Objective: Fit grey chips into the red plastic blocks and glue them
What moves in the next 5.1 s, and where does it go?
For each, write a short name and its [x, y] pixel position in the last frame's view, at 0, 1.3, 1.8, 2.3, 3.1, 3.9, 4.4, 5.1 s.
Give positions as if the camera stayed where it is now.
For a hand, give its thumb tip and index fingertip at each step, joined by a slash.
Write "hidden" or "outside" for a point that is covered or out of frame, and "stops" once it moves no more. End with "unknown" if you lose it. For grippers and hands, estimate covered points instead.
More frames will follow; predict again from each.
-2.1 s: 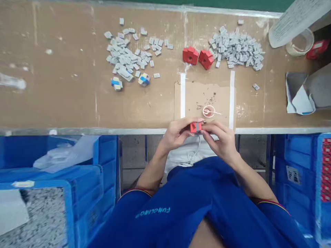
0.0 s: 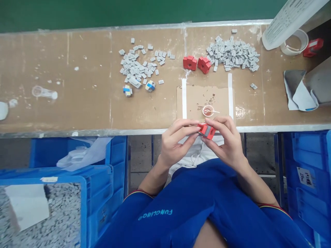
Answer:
red plastic block with grey stripe: [207, 130] [205, 127] [209, 130] [207, 126] [209, 128] [214, 135] [299, 141] hidden
left hand: [196, 134]/[202, 131] [197, 133]/[203, 129] [200, 135]/[205, 133] [198, 131]/[202, 129] [203, 134]/[205, 131] [214, 148]/[220, 126] [287, 153]/[310, 126] [198, 77]/[197, 80]
right hand: [204, 138]/[203, 121] [204, 133]/[199, 120] [207, 136]/[202, 124] [205, 133]/[202, 118] [206, 137]/[204, 122] [214, 142]/[219, 131] [308, 151]/[308, 149] outside

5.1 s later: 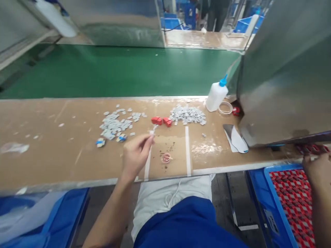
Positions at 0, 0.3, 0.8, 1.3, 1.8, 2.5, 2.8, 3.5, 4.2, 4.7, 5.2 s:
red plastic block with grey stripe: [157, 121] [159, 121] [132, 162] [145, 172] [149, 170] [153, 170] [152, 170] [150, 170] [146, 174] [141, 181] [146, 187]
thin white glue stick: [168, 161] [168, 161] [168, 161] [167, 161] [168, 158] [154, 168] [153, 169] [170, 162] stops
left hand: [153, 137]/[156, 137] [160, 124]/[162, 120] [130, 166]/[139, 156] [149, 179]/[152, 166] [154, 176]/[155, 166] [157, 175]/[158, 165] [156, 175]/[158, 166] [153, 175]/[156, 164] [150, 178]/[154, 162] [144, 187]/[149, 166] [150, 192]/[154, 173]
right hand: [309, 144]/[302, 137] [278, 163]/[276, 155] [172, 166]/[173, 158] [166, 160]/[163, 161] [169, 157]/[170, 159] [155, 169]/[159, 171] [154, 169]/[156, 172] [178, 145]/[177, 141] [189, 125]/[189, 126] [192, 136]/[190, 136] [150, 184]/[150, 187]

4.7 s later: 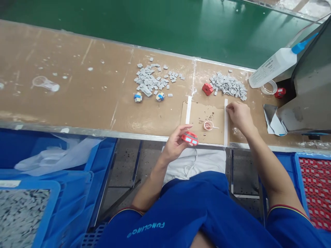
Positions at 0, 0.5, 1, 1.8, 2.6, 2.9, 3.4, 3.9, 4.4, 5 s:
red plastic block with grey stripe: [190, 138] [199, 144] [201, 143] [201, 142] [201, 142] [205, 144] [202, 141] [200, 140] [200, 139] [214, 140]
left hand: [194, 144]/[193, 127] [203, 149]/[204, 134] [205, 150]/[205, 135] [204, 151]/[207, 136] [203, 151]/[207, 136] [203, 153]/[210, 139] [202, 149]/[207, 137] [201, 147]/[204, 137] [196, 144]/[199, 134] [206, 146]/[209, 139]
right hand: [229, 109]/[226, 109] [206, 141]/[206, 144] [209, 141]/[207, 141] [207, 143]/[207, 144] [209, 147]/[206, 148] [210, 148]/[207, 149] [206, 147]/[203, 147] [202, 145]/[202, 150] [197, 147]/[204, 132] [209, 148]/[215, 131]

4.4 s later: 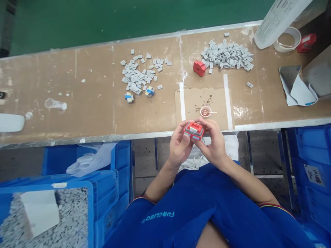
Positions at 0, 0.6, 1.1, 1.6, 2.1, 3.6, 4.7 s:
red plastic block with grey stripe: [194, 130] [209, 128] [207, 129] [208, 129] [205, 126] [207, 125] [208, 121]
small grey chip: [193, 130] hidden hidden hidden hidden hidden [202, 126]
left hand: [188, 136]/[193, 124] [201, 137]/[203, 129] [201, 135]/[203, 132] [203, 136]/[204, 132] [202, 130]/[201, 126] [203, 133]/[203, 136] [200, 125]/[200, 129]
right hand: [194, 138]/[197, 121] [206, 138]/[208, 118] [205, 135]/[201, 121] [206, 136]/[201, 120] [206, 128]/[201, 114] [208, 134]/[205, 121] [207, 129]/[209, 116]

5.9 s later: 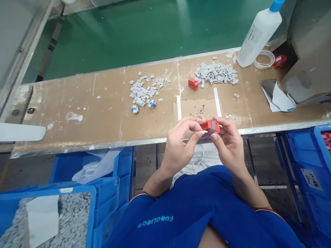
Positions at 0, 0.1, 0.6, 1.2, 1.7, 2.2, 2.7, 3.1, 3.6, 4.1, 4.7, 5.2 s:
red plastic block with grey stripe: [210, 127] [210, 126] [209, 126] [204, 128] [201, 125] [198, 124] [198, 122] [199, 123] [198, 125] [202, 122] [197, 126] [193, 124]
small grey chip: [204, 132] [204, 132] [202, 131] hidden hidden hidden [194, 128] [194, 127] [200, 124] [205, 121] [202, 128] [202, 127]
left hand: [204, 130]/[202, 135] [203, 131]/[202, 134] [202, 130]/[202, 134] [205, 136]/[200, 120] [199, 134]/[203, 115] [196, 129]/[194, 125] [192, 128]/[191, 131] [192, 129]/[192, 133] [193, 128]/[193, 133] [205, 130]/[200, 112] [200, 135]/[199, 113] [195, 131]/[196, 112]
right hand: [210, 135]/[213, 120] [209, 135]/[212, 120] [208, 136]/[210, 120] [207, 134]/[201, 119] [203, 132]/[200, 117] [199, 130]/[198, 115] [200, 129]/[198, 116] [200, 130]/[197, 117] [199, 129]/[196, 120] [204, 125]/[208, 118] [204, 128]/[203, 130] [202, 129]/[203, 131]

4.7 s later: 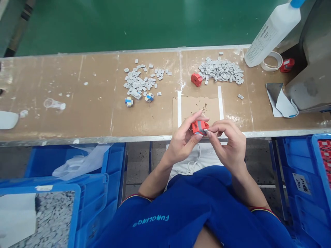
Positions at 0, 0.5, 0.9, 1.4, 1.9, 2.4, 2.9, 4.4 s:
red plastic block with grey stripe: [200, 127] [196, 125] [198, 127] [197, 126] [195, 126] [190, 126] [190, 125] [195, 132]
small grey chip: [206, 130] [206, 129] [209, 127] [202, 127] [200, 130] [198, 129] [196, 125] hidden
left hand: [203, 138]/[204, 113] [199, 133]/[200, 112] [196, 129]/[202, 116] [199, 130]/[201, 117] [196, 134]/[199, 118] [194, 135]/[195, 119] [191, 129]/[190, 115] [197, 139]/[200, 126]
right hand: [208, 131]/[208, 133] [206, 132]/[207, 134] [209, 127]/[211, 129] [202, 126]/[205, 128] [203, 132]/[203, 134] [199, 130]/[198, 138] [196, 123]/[196, 126] [203, 133]/[201, 141]

